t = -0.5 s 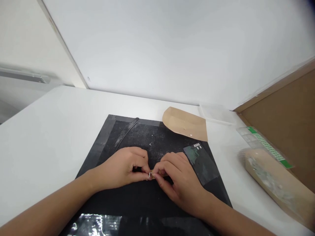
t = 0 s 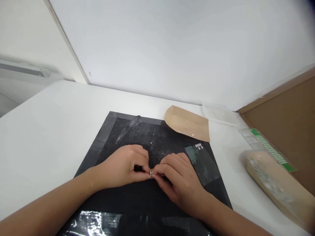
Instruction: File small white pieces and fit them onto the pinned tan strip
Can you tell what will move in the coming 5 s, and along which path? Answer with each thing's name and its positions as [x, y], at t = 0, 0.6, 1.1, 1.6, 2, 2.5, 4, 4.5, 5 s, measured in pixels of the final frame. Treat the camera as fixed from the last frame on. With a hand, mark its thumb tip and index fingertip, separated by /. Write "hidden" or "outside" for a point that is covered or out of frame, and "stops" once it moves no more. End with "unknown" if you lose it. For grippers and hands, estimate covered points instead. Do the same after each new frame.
small white nail tip: [199, 148] [199, 148] [199, 148] [199, 148] [199, 148] hidden hidden hidden [162, 172]
left hand: [153, 176]/[148, 178] [152, 174]/[147, 177] [151, 173]/[148, 177] [152, 174]/[148, 177] [151, 175]/[148, 177] [151, 175]/[149, 177] [152, 178]/[156, 172] [158, 172]/[162, 172] [157, 171]/[159, 174]
right hand: [156, 173]/[156, 174] [156, 173]/[155, 175] [156, 174]/[154, 175] [158, 174]/[155, 177] [156, 180]/[154, 181] [204, 146]/[202, 148] [204, 147]/[201, 148] [202, 153]/[201, 154] [168, 172]/[169, 176]

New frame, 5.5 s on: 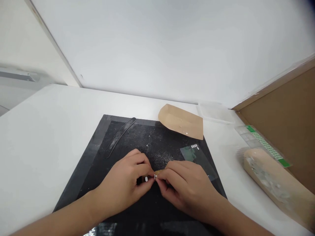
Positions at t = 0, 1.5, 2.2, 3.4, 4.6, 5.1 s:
right hand: [162, 178]/[161, 181] [160, 177]/[160, 180] [159, 178]/[162, 181] [158, 174]/[160, 178] [192, 144]/[191, 146] [198, 149]/[197, 146]

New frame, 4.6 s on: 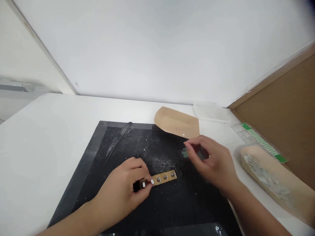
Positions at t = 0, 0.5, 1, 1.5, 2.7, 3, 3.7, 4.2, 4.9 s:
small white nail tip: hidden hidden hidden hidden [194, 148] [193, 149] [177, 164] [160, 180] [159, 179]
left hand: [148, 180]/[151, 185] [148, 180]/[151, 185] [147, 181]/[150, 187] [147, 182]/[150, 187] [148, 180]/[150, 186] [147, 181]/[150, 186] [157, 182]/[162, 177] [158, 180]/[162, 182] [158, 179]/[161, 184]
right hand: [188, 146]/[187, 148] [196, 150]/[194, 147] [199, 149]/[197, 150] [199, 147]/[197, 149] [197, 150]/[196, 152] [197, 149]/[197, 150] [166, 177]/[168, 178] [163, 179]/[166, 181] [162, 180]/[165, 183]

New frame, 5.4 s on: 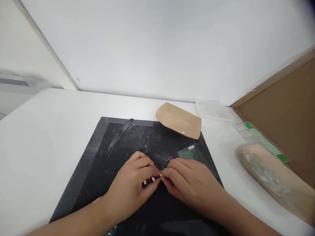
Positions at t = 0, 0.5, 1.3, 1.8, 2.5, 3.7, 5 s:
clear plastic sheet: [194, 158] [194, 158] [194, 158] [194, 158] [194, 158] [194, 158] [196, 168]
right hand: [165, 175]/[167, 178] [164, 177]/[166, 180] [165, 179]/[167, 181] [166, 178]/[166, 175] [164, 178]/[165, 175] [191, 149]/[190, 150] [193, 149]/[191, 149]

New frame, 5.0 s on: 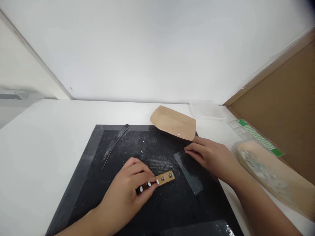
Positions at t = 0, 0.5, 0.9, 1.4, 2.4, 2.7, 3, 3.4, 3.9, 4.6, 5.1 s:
small white nail tip: hidden hidden hidden hidden hidden hidden [188, 151] [175, 164] [160, 184] [162, 189] [163, 193]
clear plastic sheet: [190, 170] [190, 171] [190, 171] [190, 171] [188, 168] [188, 169] [183, 158] stops
left hand: [155, 181]/[159, 184] [155, 181]/[159, 185] [156, 181]/[159, 185] [156, 181]/[159, 185] [155, 181]/[158, 186] [155, 181]/[159, 186] [155, 181]/[158, 185] [156, 188]/[158, 181] [157, 186]/[162, 185] [159, 187]/[162, 191] [161, 193]/[165, 193]
right hand: [189, 150]/[187, 151] [189, 151]/[187, 153] [190, 152]/[188, 153] [190, 151]/[190, 153] [191, 149]/[190, 151] [192, 148]/[188, 148] [192, 149]/[188, 148] [181, 163]/[178, 161] [167, 183]/[162, 184] [165, 188]/[162, 185] [167, 190]/[166, 193]

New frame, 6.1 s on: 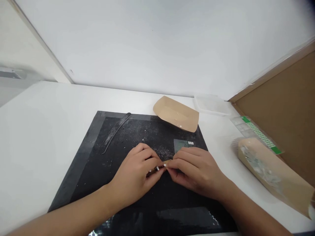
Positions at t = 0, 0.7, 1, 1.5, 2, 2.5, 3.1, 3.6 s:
right hand: [170, 166]/[169, 167] [168, 164]/[170, 169] [169, 165]/[171, 170] [169, 167]/[170, 171] [169, 169]/[173, 172] [167, 166]/[170, 170] [167, 166]/[168, 169] [168, 166]/[171, 169]

